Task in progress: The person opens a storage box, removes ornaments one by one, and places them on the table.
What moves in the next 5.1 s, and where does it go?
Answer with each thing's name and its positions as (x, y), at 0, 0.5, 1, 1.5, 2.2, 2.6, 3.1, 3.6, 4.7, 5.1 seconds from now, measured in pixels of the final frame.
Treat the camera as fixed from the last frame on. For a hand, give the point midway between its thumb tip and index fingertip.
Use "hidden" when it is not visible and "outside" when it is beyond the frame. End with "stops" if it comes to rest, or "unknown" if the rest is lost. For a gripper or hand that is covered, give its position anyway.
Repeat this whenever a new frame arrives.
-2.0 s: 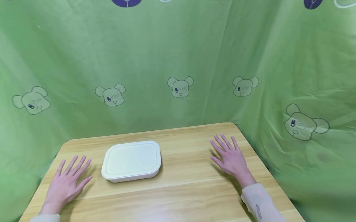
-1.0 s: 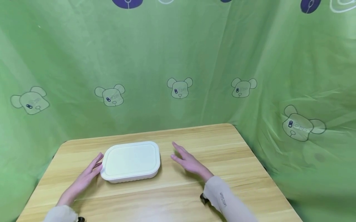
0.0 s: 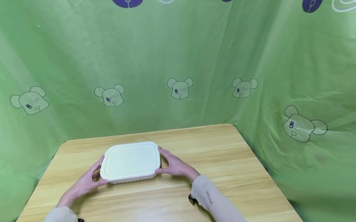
white box lid: (131, 160) (131, 160) (131, 160) (131, 159) (131, 160) (132, 164) (131, 174) (130, 188) (130, 204) (131, 204)
left hand: (115, 166) (116, 167) (116, 166) (116, 166) (113, 169) (112, 170) (108, 173) (110, 183) (111, 195) (112, 195)

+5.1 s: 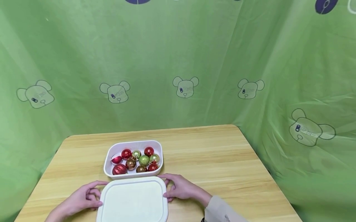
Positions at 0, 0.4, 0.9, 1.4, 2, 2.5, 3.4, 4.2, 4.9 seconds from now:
left hand: (115, 192) (116, 192) (117, 191) (117, 191) (115, 197) (116, 201) (115, 196) (112, 184) (109, 158)
right hand: (169, 185) (169, 184) (169, 184) (169, 184) (169, 183) (170, 183) (169, 184) (171, 183) (172, 160)

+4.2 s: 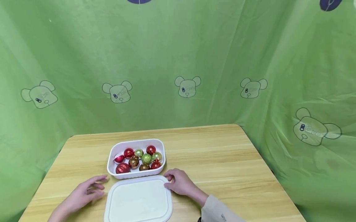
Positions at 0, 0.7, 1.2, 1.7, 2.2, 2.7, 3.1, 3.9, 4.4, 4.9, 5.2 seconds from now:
green glitter ornament: (146, 159) (146, 159) (146, 159) (146, 159) (146, 159) (146, 159) (144, 158) (144, 158) (148, 150) (161, 142) (169, 140)
left hand: (116, 182) (112, 157) (118, 160) (119, 162) stops
right hand: (174, 180) (175, 158) (162, 154) (156, 153) (154, 154) (153, 157) (152, 158) (151, 156) (156, 149) (170, 141) (177, 138)

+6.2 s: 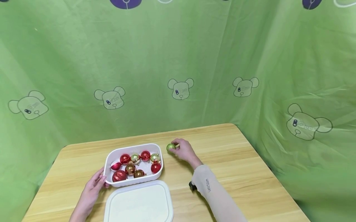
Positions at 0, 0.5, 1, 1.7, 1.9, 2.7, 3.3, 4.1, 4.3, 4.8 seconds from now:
shiny bronze ornament: (139, 174) (139, 174) (139, 174) (139, 174) (139, 174) (138, 172) (138, 172) (142, 160) (148, 157) (162, 150)
right hand: (179, 146) (179, 147) (179, 147) (165, 146) (155, 154) (144, 173) (144, 172) (149, 157) (155, 153) (170, 147)

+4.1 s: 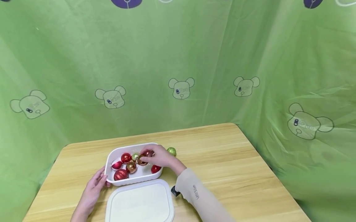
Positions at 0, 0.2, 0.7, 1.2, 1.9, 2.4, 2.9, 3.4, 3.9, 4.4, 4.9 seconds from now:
shiny bronze ornament: (142, 160) (148, 156) (163, 149) (174, 145) (181, 147) (181, 150) stops
right hand: (149, 156) (156, 153) (170, 146) (182, 141) (188, 143) (189, 146) (188, 147) (189, 146) (190, 144) (175, 143) (149, 156)

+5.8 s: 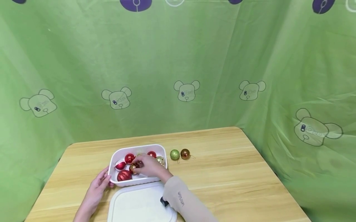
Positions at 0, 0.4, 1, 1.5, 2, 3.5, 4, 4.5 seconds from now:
shiny bronze ornament: (134, 168) (134, 169) (135, 166) (149, 154) (171, 147) (194, 148) (196, 152) (196, 153)
right hand: (142, 166) (142, 168) (142, 165) (156, 153) (179, 144) (203, 146) (204, 150) (204, 150)

